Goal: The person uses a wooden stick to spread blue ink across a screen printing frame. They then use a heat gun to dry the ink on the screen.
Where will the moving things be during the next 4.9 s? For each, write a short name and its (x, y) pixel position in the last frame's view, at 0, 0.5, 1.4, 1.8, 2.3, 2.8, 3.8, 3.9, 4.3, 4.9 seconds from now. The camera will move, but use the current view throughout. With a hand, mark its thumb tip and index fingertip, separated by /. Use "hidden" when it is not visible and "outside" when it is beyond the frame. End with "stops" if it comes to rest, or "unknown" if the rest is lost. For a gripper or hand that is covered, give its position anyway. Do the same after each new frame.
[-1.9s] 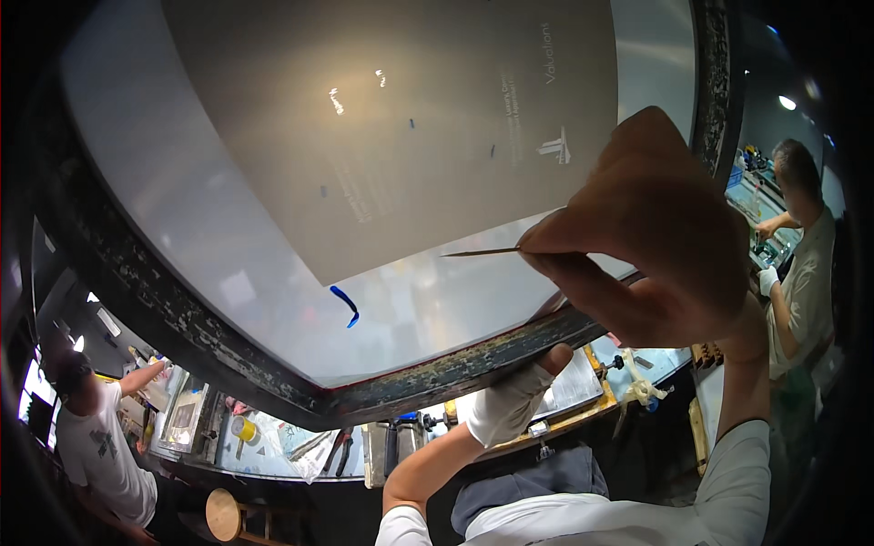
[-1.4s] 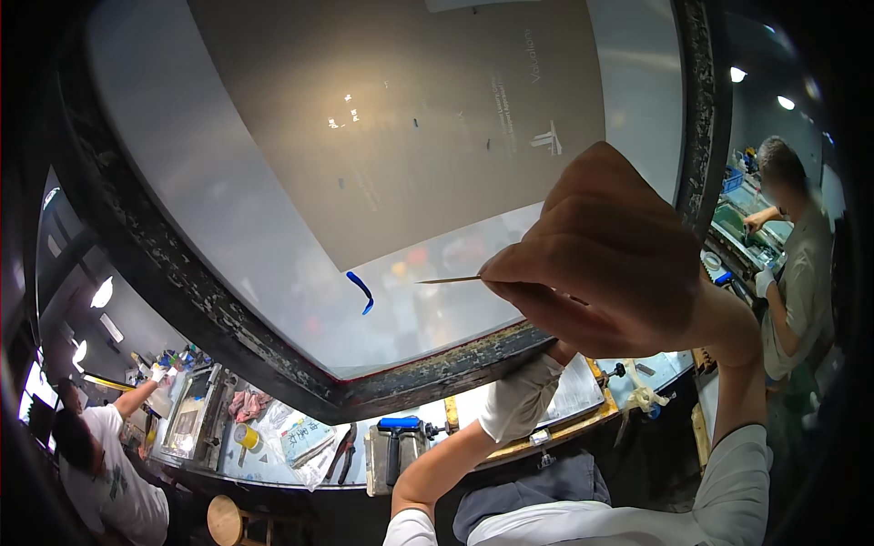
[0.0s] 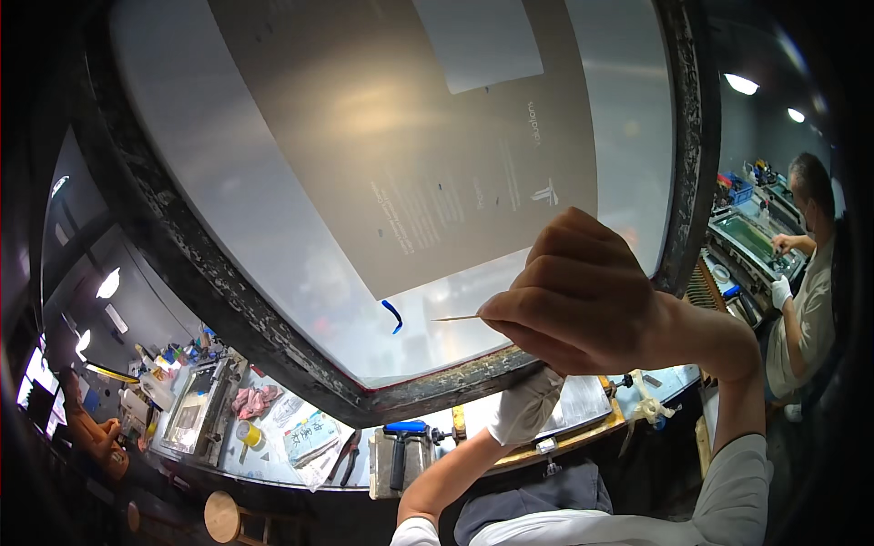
screen printing frame with brown stencil: (426, 143) (424, 147) (438, 139) (453, 142) (455, 145) (455, 146) (431, 151) (402, 148) (393, 157) (381, 169)
thin wooden stick: (462, 318) (447, 322) (402, 270) (372, 176) (371, 175) (372, 173) (425, 152) (465, 152) (449, 156) (435, 150)
left hand: (560, 373)/(569, 360) (550, 375)/(560, 361) (569, 364)/(571, 332) (583, 366)/(574, 316) (583, 368)/(575, 317) (583, 369)/(575, 316) (568, 377)/(563, 320) (563, 380)/(554, 319) unknown
right hand: (502, 323)/(518, 315) (494, 326)/(505, 316) (470, 280)/(464, 269) (437, 164)/(433, 154) (439, 165)/(435, 155) (441, 165)/(433, 155) (500, 150)/(489, 125) (546, 155)/(540, 131) (517, 152)/(521, 141) (498, 144)/(502, 136)

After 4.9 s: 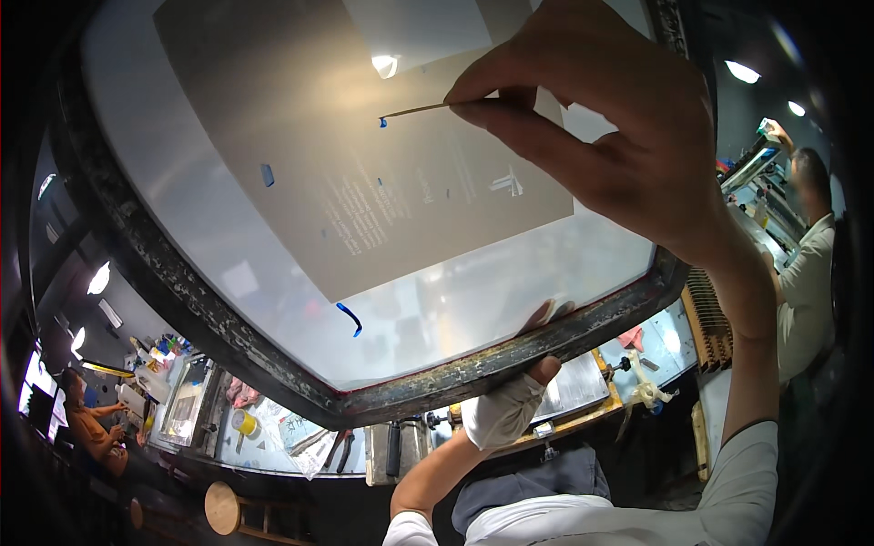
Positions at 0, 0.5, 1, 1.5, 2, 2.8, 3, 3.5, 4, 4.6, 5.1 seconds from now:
screen printing frame with brown stencil: (371, 143) (362, 152) (359, 149) (332, 159) (289, 119) (282, 95) (287, 93) (289, 95) (295, 91) (314, 88) (319, 89)
thin wooden stick: (425, 108) (453, 83) (455, 103) (519, 78) (519, 97) (519, 127) (502, 123) (486, 120) (465, 131) (419, 126) (423, 125)
left hand: (554, 367)/(542, 302) (550, 367)/(540, 303) (551, 367)/(539, 302) (532, 370)/(522, 307) (511, 366)/(502, 287) (519, 342)/(501, 264) (518, 338)/(502, 262) (515, 333)/(501, 259) (515, 329)/(504, 260) (524, 329)/(515, 261) (526, 330)/(520, 261)
right hand: (493, 102)/(497, 91) (534, 78)/(524, 70) (526, 94)/(524, 83) (590, 80)/(590, 67) unknown

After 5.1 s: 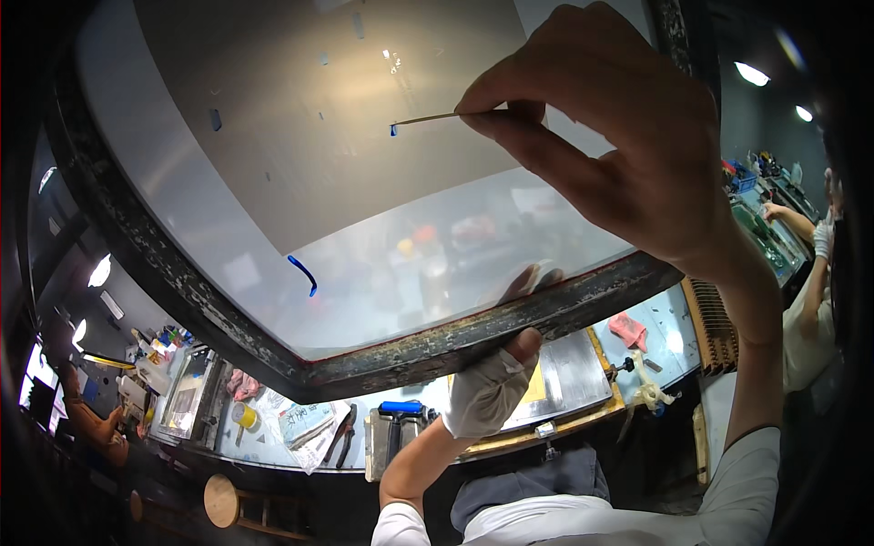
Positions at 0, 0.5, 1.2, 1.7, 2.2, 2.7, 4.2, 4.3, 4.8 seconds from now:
screen printing frame with brown stencil: (320, 76) (331, 80) (361, 204) (381, 225) (430, 224) (446, 216) (459, 214) (446, 225) (371, 341)
thin wooden stick: (434, 117) (439, 123) (492, 157) (500, 123) (430, 116) (433, 95) (454, 139) (472, 167) (624, 296)
left hand: (532, 336)/(528, 263) (536, 336)/(524, 268) (515, 366)/(511, 316) (510, 387)/(505, 343) (531, 392)/(527, 349) (543, 393)/(540, 348) (547, 404)/(546, 360) (541, 410)/(539, 368) (429, 486)/(423, 450)
right hand: (504, 104)/(518, 102) (502, 131)/(490, 116) (555, 158)/(557, 148) (555, 130)/(556, 112) (502, 122)/(492, 107) (487, 102)/(479, 83) (506, 133)/(501, 112) (527, 143)/(524, 123) (635, 309)/(638, 302)

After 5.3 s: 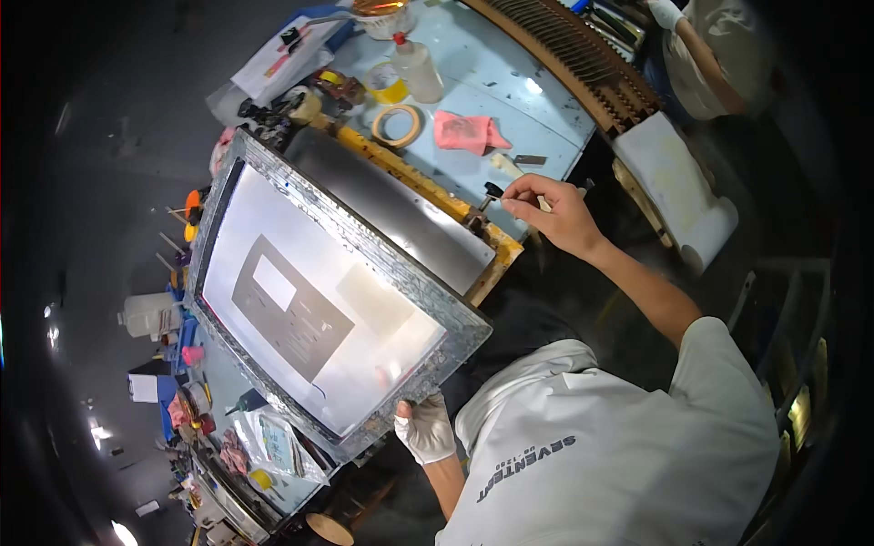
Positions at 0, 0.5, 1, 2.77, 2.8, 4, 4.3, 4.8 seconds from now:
screen printing frame with brown stencil: (303, 311) (312, 282) (309, 286) (329, 259) (328, 260) (310, 288) stops
thin wooden stick: (492, 199) (442, 179) (420, 186) (323, 348) (323, 348) (331, 327) stops
left hand: (402, 407)/(380, 372) (398, 371)/(406, 346) (392, 374)/(437, 401) (437, 377)/(456, 380) (436, 378)/(457, 381) (369, 416)/(409, 395) stops
right hand: (511, 208)/(510, 200) (461, 183)/(468, 177) (440, 204)/(445, 197) (337, 338)/(331, 337) (338, 338)/(332, 336) (343, 319)/(341, 313) stops

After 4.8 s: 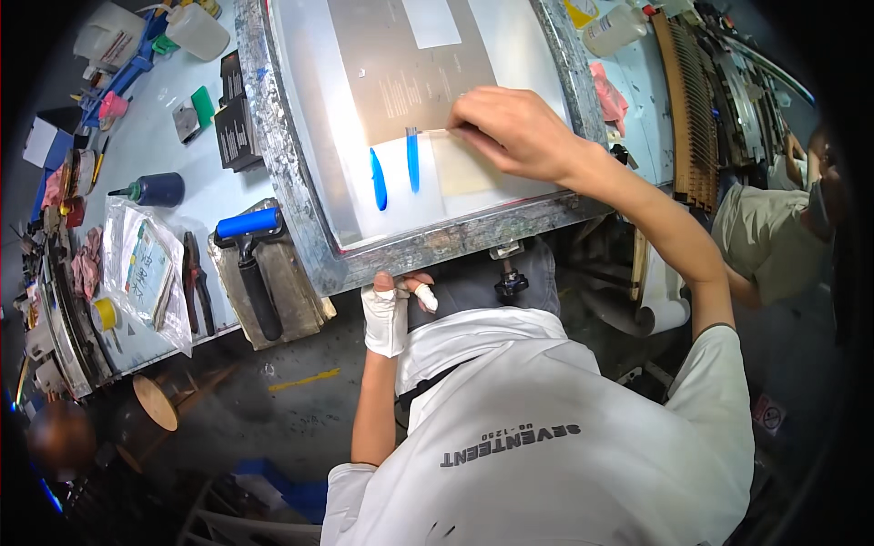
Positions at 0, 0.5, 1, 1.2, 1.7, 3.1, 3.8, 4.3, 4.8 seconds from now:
thin wooden stick: (433, 131) (429, 198) (428, 193) (426, 132) (400, 191) (433, 157) (425, 134) (435, 175) (398, 214)
right hand: (467, 131)/(468, 123) (465, 180)/(459, 172) (464, 182)/(460, 176) (458, 135)/(456, 126) (445, 191)/(441, 187) (469, 160)/(469, 152) (457, 136)/(459, 131) (468, 173)/(464, 165) (436, 206)/(440, 198)

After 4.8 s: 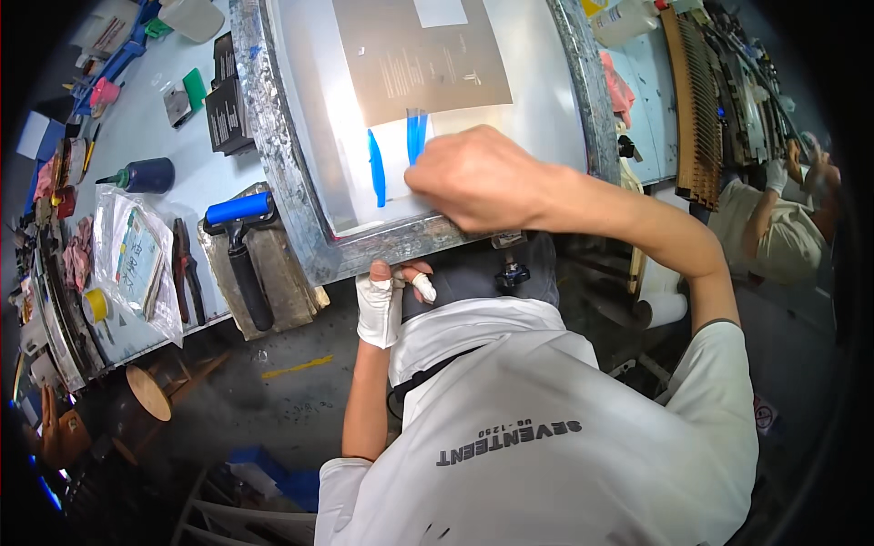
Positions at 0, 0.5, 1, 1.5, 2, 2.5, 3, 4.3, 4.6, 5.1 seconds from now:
screen printing frame with brown stencil: (419, 56) (418, 55) (404, 62) (368, 72) (436, 69) (483, 17) hidden hidden hidden (386, 56)
thin wooden stick: (397, 198) (394, 167) hidden hidden hidden hidden hidden hidden hidden hidden
left hand: (371, 260)/(418, 264) (369, 258)/(417, 264) (352, 266)/(395, 258) (268, 271)/(296, 258) (269, 297)/(296, 285) (243, 303)/(228, 237) unknown
right hand: (438, 190)/(442, 182) (441, 177)/(431, 165) (538, 84)/(533, 75) (573, 96)/(571, 91) (614, 108)/(604, 82) (664, 79)/(642, 53) unknown

